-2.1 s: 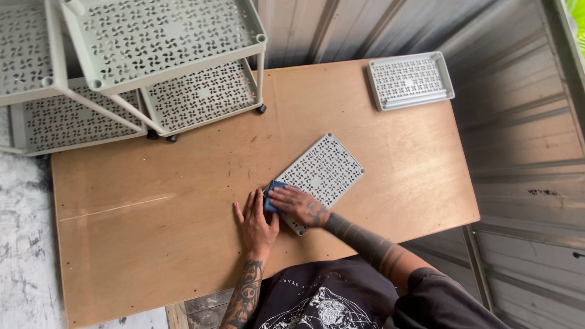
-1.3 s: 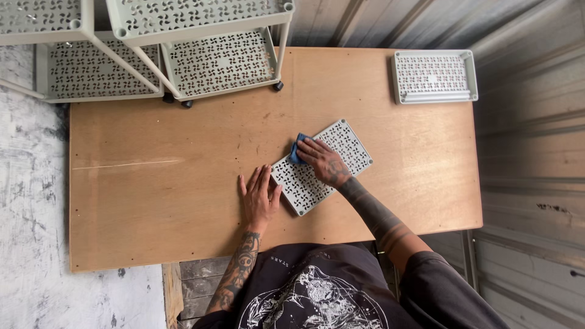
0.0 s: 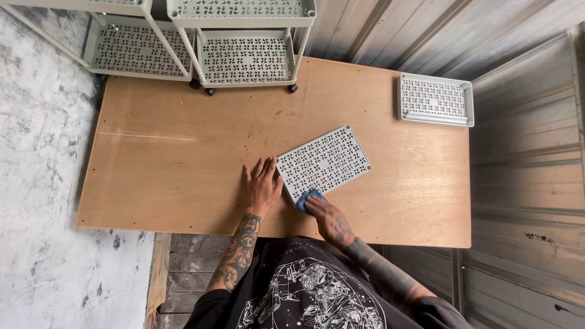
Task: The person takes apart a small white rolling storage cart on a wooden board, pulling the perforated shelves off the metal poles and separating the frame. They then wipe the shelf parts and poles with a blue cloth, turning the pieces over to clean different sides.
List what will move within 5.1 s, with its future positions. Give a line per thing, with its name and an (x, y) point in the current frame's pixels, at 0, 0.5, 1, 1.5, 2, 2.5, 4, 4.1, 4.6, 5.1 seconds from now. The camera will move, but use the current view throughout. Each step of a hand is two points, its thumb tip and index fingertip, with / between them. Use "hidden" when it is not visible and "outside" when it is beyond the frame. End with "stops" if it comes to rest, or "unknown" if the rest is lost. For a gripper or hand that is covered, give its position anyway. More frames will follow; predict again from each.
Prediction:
blue cloth: (310, 201) (300, 175) (297, 146) (335, 199) (318, 174) (306, 143) (321, 137) (321, 144) (336, 144) (353, 187)
left hand: (282, 177)/(274, 157) (284, 180)/(272, 158) (285, 185)/(284, 162) (295, 179)/(287, 157) (295, 183)/(293, 161) (302, 183)/(291, 158) (309, 176)/(303, 156) stops
right hand: (319, 213)/(306, 201) (308, 188)/(297, 178) (299, 160)/(290, 145) (341, 209)/(333, 197) (320, 193)/(311, 177) (309, 158)/(302, 140) (321, 153)/(314, 135) (318, 165)/(313, 145) (344, 163)/(334, 146) (360, 201)/(351, 186)

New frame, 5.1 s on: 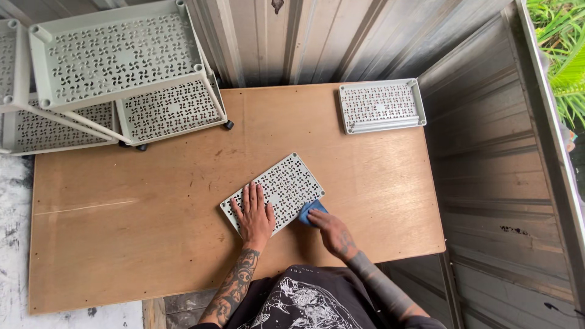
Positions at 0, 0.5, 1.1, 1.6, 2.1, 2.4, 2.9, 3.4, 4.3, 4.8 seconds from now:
blue cloth: (312, 213) (299, 189) (291, 155) (317, 198) (303, 192) (312, 187) (304, 208) (269, 169) (283, 203) (251, 183)
left hand: (269, 204)/(258, 185) (270, 204)/(259, 185) (269, 204)/(258, 185) (268, 205)/(256, 185) (270, 206)/(258, 185) (270, 205)/(258, 185) (269, 204)/(255, 185) (264, 206)/(247, 189) (235, 214)/(223, 197) (233, 217)/(222, 199)
right hand: (321, 226)/(309, 213) (301, 202)/(292, 188) (294, 170)/(282, 154) (329, 210)/(319, 197) (312, 207)/(297, 193) (322, 204)/(311, 190) (317, 226)/(299, 212) (272, 186)/(262, 170) (293, 218)/(277, 207) (259, 197)/(245, 184)

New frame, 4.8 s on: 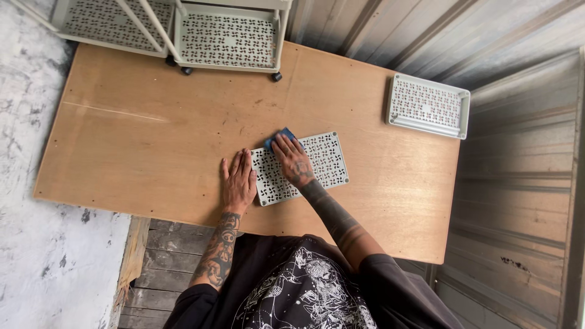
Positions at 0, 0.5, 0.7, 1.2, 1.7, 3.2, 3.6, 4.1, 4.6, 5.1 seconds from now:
white perforated shelf tray: (299, 168) (299, 168) (299, 168) (299, 168) (299, 168) (312, 174) (315, 167) (318, 173) (316, 178) (321, 179)
blue cloth: (280, 142) (286, 165) (272, 144) (276, 162) (292, 203) (358, 160) (369, 159) (373, 166) (350, 158) (333, 153)
left hand: (255, 170)/(248, 150) (254, 170)/(247, 151) (252, 171)/(247, 151) (255, 172)/(245, 152) (253, 171)/(250, 153) (268, 173)/(252, 161) (276, 175)/(261, 149) (274, 194)/(279, 192) (275, 205)/(282, 193) (284, 195)/(268, 164)
right hand: (284, 158)/(274, 141) (302, 178)/(286, 166) (279, 162)/(263, 149) (293, 176)/(274, 165) (310, 217)/(290, 212) (359, 174)/(359, 159) (373, 164)/(371, 151) (380, 174)/(380, 163) (352, 171)/(350, 158) (327, 170)/(329, 149)

